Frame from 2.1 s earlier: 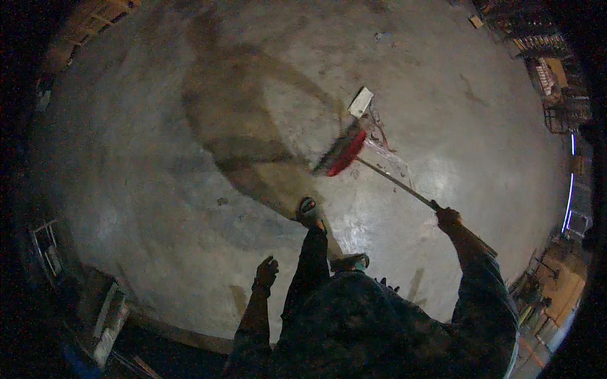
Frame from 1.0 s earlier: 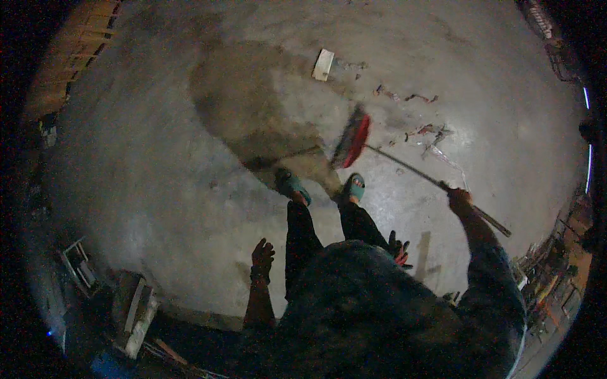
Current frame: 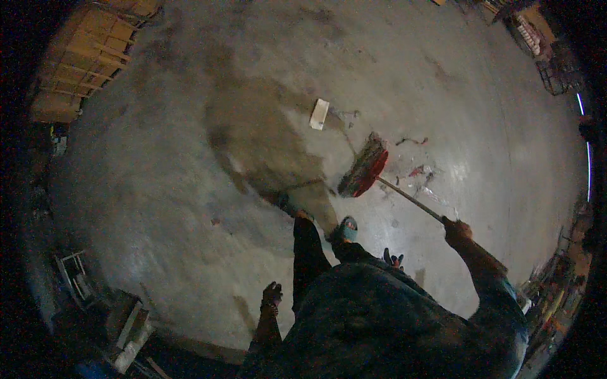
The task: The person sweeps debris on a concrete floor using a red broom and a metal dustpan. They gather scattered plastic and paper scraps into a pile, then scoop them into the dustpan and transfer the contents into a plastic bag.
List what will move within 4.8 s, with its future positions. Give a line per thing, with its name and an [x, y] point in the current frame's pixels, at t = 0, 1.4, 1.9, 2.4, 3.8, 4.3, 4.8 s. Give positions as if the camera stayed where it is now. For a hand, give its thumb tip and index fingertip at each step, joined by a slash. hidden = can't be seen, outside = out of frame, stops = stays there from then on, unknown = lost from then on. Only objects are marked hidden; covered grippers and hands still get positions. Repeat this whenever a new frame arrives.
red broom: [370, 169] [391, 119] [364, 72] [279, 37] [304, 28] [363, 62] [444, 82]
left hand: [276, 283]/[273, 280] [267, 151]/[265, 149] [261, 171]/[256, 173] [278, 106]/[273, 113] [273, 124]/[267, 129] [285, 119]/[277, 122] [306, 68]/[303, 74]
right hand: [448, 228]/[443, 217] [459, 168]/[455, 162] [446, 148]/[441, 143] [334, 62]/[333, 60] [362, 72]/[356, 64] [429, 105]/[426, 106] [463, 153]/[463, 150]

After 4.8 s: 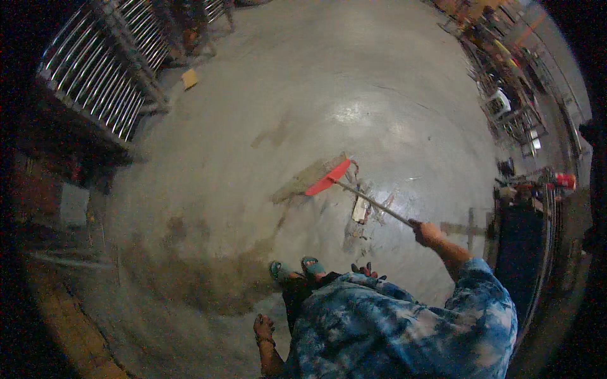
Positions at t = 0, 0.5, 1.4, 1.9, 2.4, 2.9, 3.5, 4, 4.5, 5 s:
red broom: [329, 178] [357, 144] [386, 139] [432, 230] [405, 236] [428, 203] [434, 237] [466, 226] [501, 246] [505, 237]
left hand: [262, 315]/[262, 312] [241, 251]/[239, 249] [279, 162]/[271, 164] [298, 114]/[295, 113] [323, 129]/[319, 128] [351, 120]/[347, 120] [342, 130]/[337, 129] [399, 144]/[394, 143] [411, 165]/[405, 164] [444, 197]/[435, 194]
right hand: [417, 234]/[411, 224] [393, 244]/[395, 237] [384, 199]/[386, 198] [377, 260]/[376, 262] [372, 225]/[369, 225] [397, 219]/[394, 220] [401, 239]/[397, 243] [433, 245]/[430, 250] [479, 257]/[477, 262] [485, 246]/[485, 251]

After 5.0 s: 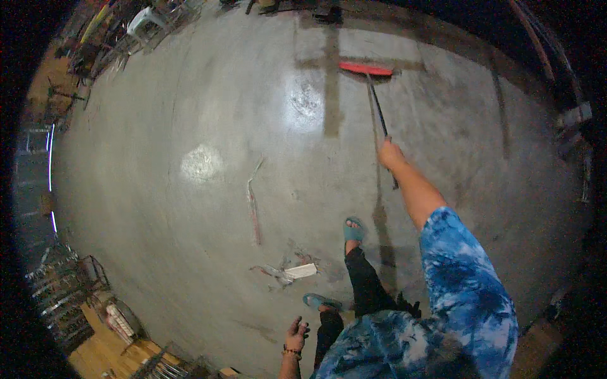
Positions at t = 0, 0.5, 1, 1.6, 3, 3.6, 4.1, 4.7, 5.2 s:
red broom: [366, 70] [323, 243] [265, 275] [231, 244] [263, 334] [248, 294] [320, 285] [317, 323] [362, 360]
left hand: [304, 326]/[300, 319] [288, 333]/[286, 327] [290, 360]/[287, 355] [320, 364]/[317, 359] [354, 367]/[352, 364] [336, 369]/[331, 365] [313, 373]/[308, 367] [314, 364]/[308, 359] [321, 365]/[317, 361]
right hand: [385, 152]/[392, 140] [373, 322]/[377, 303] [367, 341]/[369, 327] [319, 289]/[310, 270] [335, 311]/[323, 306] [398, 303]/[385, 293] [370, 323]/[372, 312] [393, 354]/[394, 343] [442, 366]/[444, 367]

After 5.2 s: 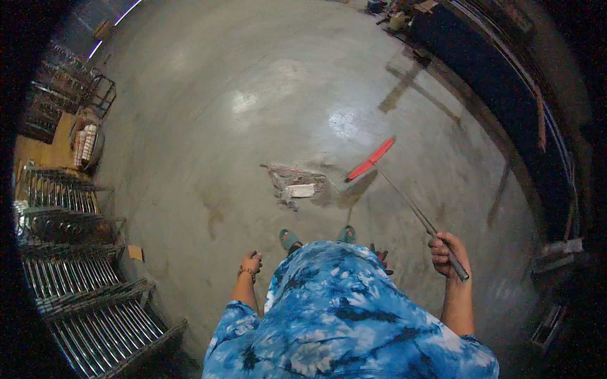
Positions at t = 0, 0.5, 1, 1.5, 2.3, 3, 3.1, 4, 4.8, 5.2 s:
red broom: [371, 160] [398, 152] [368, 120] [353, 101] [346, 40] outside outside outside outside outside
left hand: [260, 254]/[256, 253] [273, 252]/[267, 251] [274, 205]/[269, 201] [308, 221]/[300, 221] [319, 175]/[313, 179] [304, 8]/[310, 10] [305, 8]/[310, 10] outside outside outside
right hand: [440, 232]/[441, 239] [462, 192]/[459, 197] [433, 227]/[432, 220] [453, 183]/[447, 176] [451, 131]/[442, 125] [392, 42]/[385, 43] [389, 44]/[384, 42] outside outside outside

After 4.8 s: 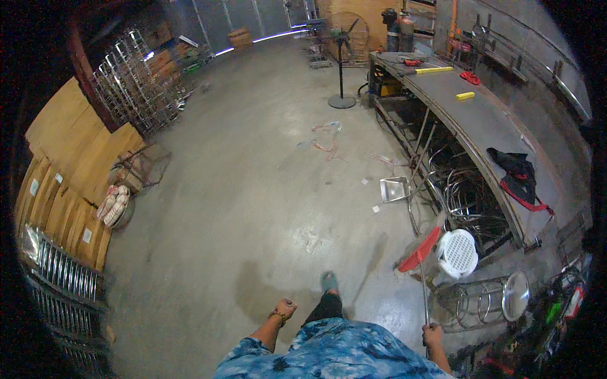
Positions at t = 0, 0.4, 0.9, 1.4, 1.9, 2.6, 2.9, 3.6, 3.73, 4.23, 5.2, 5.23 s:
red broom: [420, 251] [426, 206] [436, 198] [438, 209] [435, 202] [405, 168] [400, 168] [401, 161] [398, 159] [383, 155] [365, 153] [368, 154]
long-handled metal dustpan: [395, 189] [395, 189] [395, 189] [402, 189] [400, 185] [351, 188] [340, 189] [343, 191] [340, 190] [331, 188] [331, 195] [331, 195]
left hand: [297, 305]/[291, 302] [370, 187]/[365, 183] [421, 143]/[417, 135] [440, 138]/[443, 131] [406, 124]/[404, 122] [348, 128]/[343, 128] [338, 128]/[335, 128] [339, 132]/[338, 131] [332, 134]/[330, 134] [331, 135]/[329, 135] [314, 146]/[312, 148] [312, 147]/[309, 149]
right hand: [425, 328]/[426, 330] [432, 280]/[436, 284] [439, 250]/[440, 255] [442, 249]/[442, 254] [448, 243]/[450, 248] [436, 199]/[437, 202] [427, 201]/[427, 203] [424, 194]/[423, 196] [422, 190]/[423, 192] [417, 181]/[419, 182] [394, 187]/[395, 192] [396, 187]/[397, 192]

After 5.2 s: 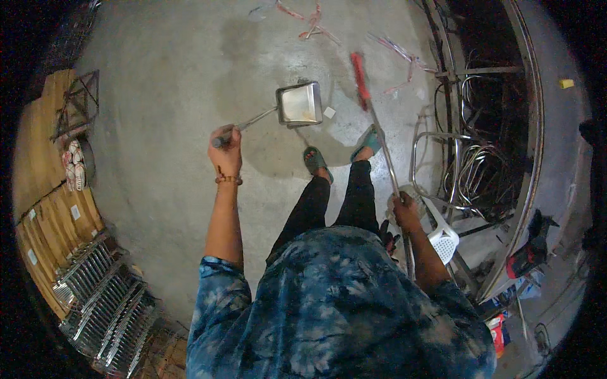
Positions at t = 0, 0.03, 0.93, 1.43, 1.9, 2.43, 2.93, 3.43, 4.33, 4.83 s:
red broom: [360, 81] [367, 83] outside outside outside outside outside outside [411, 49] [367, 31]
long-handled metal dustpan: [299, 104] [297, 105] [276, 101] [273, 84] [275, 86] [278, 77] [285, 87] [284, 93] [294, 103] [297, 100]
left hand: [237, 128]/[233, 128] [232, 130]/[228, 130] [207, 161]/[206, 163] [205, 173]/[203, 176] [205, 174]/[202, 176] [207, 164]/[200, 169] [186, 172]/[200, 174] [197, 176]/[197, 178] [210, 159]/[209, 159] [215, 165]/[209, 165]
right hand: [394, 196]/[394, 199] [398, 197]/[397, 199] [404, 97]/[406, 91] outside [391, 60]/[384, 44] outside outside [398, 82]/[400, 64] [402, 124]/[404, 118] [428, 180]/[429, 166]

